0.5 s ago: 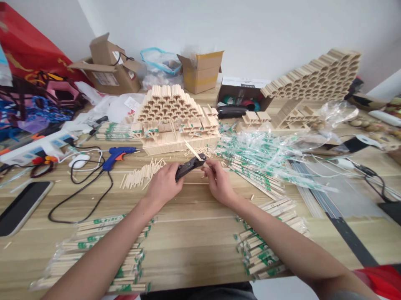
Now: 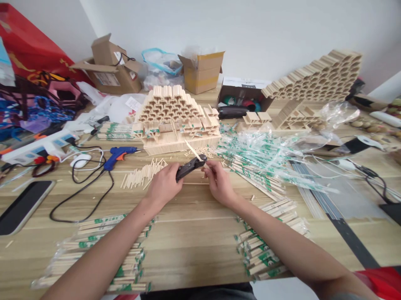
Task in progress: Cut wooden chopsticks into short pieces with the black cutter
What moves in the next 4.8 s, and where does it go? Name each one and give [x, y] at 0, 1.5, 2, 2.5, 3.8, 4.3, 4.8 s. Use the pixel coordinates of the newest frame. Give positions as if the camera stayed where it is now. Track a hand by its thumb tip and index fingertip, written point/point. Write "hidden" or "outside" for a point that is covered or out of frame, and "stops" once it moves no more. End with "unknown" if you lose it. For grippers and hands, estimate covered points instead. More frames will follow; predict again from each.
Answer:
left hand: [178, 176]/[181, 172] [189, 172]/[178, 178] [190, 173]/[178, 176] [190, 173]/[179, 175] [190, 173]/[179, 176] [190, 173]/[179, 175] [188, 170]/[178, 177]
right hand: [207, 170]/[205, 166] [203, 170]/[203, 170] [202, 167]/[203, 171] [202, 168]/[202, 174] [202, 169]/[201, 176] [201, 169]/[201, 176] [201, 169]/[199, 169]

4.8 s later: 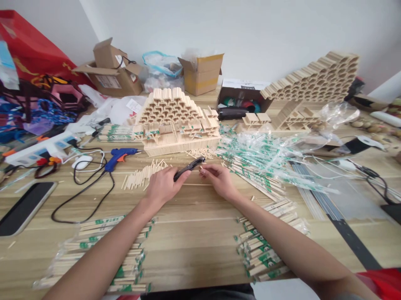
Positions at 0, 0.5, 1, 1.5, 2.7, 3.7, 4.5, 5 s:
black cutter: [189, 167] [185, 164] [192, 169] [184, 160] [159, 152] [178, 161] [188, 167] [190, 169]
wooden chopstick: hidden hidden hidden [204, 166] [195, 173] [200, 157] [198, 158] [196, 160]
left hand: [188, 171]/[178, 178] [186, 171]/[176, 174] [176, 177]/[178, 173] [190, 172]/[187, 175] [175, 161]/[173, 163] [177, 168]/[173, 162] [179, 174]/[184, 165] [179, 176]/[184, 168]
right hand: [201, 170]/[199, 170] [205, 174]/[197, 171] [212, 168]/[207, 163] [202, 171]/[200, 168] [195, 179]/[191, 178] [203, 168]/[201, 166] [203, 169]/[201, 170] [203, 170]/[203, 176]

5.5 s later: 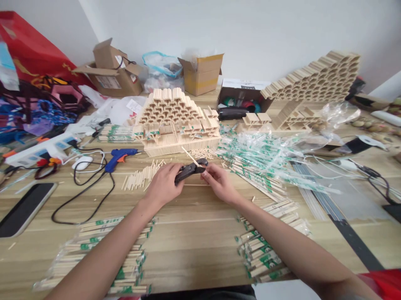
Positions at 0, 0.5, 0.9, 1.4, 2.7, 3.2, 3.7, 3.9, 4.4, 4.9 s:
black cutter: [190, 170] [191, 171] [191, 170] [191, 170] [181, 162] [191, 169] stops
wooden chopstick: [195, 161] [195, 161] [194, 161] [195, 160] [205, 161] [200, 165] stops
left hand: [180, 178]/[184, 168] [181, 178]/[185, 169] [180, 178]/[184, 171] [178, 178]/[182, 173] [179, 167]/[174, 169] [190, 174]/[178, 178] stops
right hand: [202, 172]/[203, 177] [202, 173]/[203, 179] [201, 172]/[202, 179] [201, 172]/[202, 178] [210, 166]/[208, 162] [202, 171]/[201, 171] [200, 170]/[202, 173] [202, 169]/[203, 175] stops

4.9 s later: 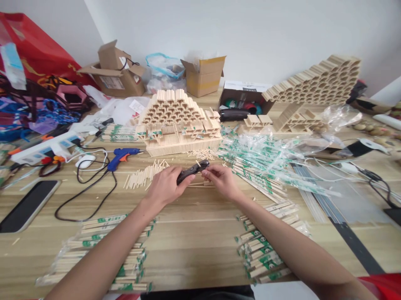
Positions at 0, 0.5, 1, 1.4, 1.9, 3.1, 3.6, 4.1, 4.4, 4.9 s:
wooden chopstick: [200, 166] [201, 167] [200, 167] [202, 167] [201, 167] [201, 169] [201, 172] stops

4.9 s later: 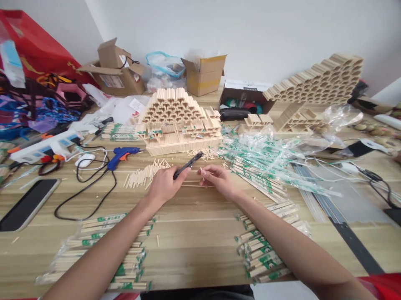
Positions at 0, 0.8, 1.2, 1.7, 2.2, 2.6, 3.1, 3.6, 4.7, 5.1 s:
black cutter: [188, 165] [180, 159] [180, 159] [180, 161] [181, 162] [180, 162] [176, 159] [173, 154] [187, 167] [191, 170]
wooden chopstick: hidden hidden hidden hidden [195, 175] [197, 173] [204, 175] [205, 172] [207, 179] [212, 181]
left hand: [189, 169]/[180, 179] [183, 168]/[181, 171] [183, 167]/[180, 172] [183, 168]/[180, 173] [186, 169]/[179, 177] [185, 169]/[177, 179] [182, 165]/[179, 172] [179, 162]/[178, 167] [185, 173]/[182, 174] [188, 176]/[186, 176]
right hand: [201, 171]/[200, 174] [202, 179]/[197, 179] [196, 183]/[195, 184] [195, 186]/[196, 186] [199, 176]/[200, 178] [203, 174]/[199, 175] [204, 177]/[194, 175] [207, 181]/[196, 170] [204, 169]/[199, 171] [204, 168]/[200, 171]

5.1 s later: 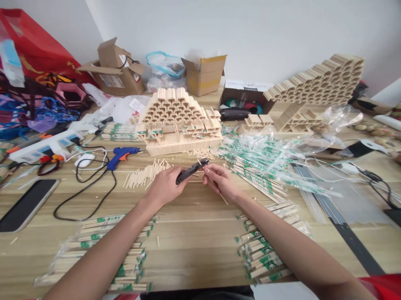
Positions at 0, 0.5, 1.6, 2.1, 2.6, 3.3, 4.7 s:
wooden chopstick: [212, 182] [213, 181] [213, 184] [214, 186] [212, 188] [214, 190] [214, 195]
left hand: [189, 176]/[186, 177] [190, 177]/[186, 178] [193, 172]/[181, 185] [190, 170]/[177, 184] [191, 172]/[179, 178] [192, 174]/[181, 176] [193, 175]/[181, 174]

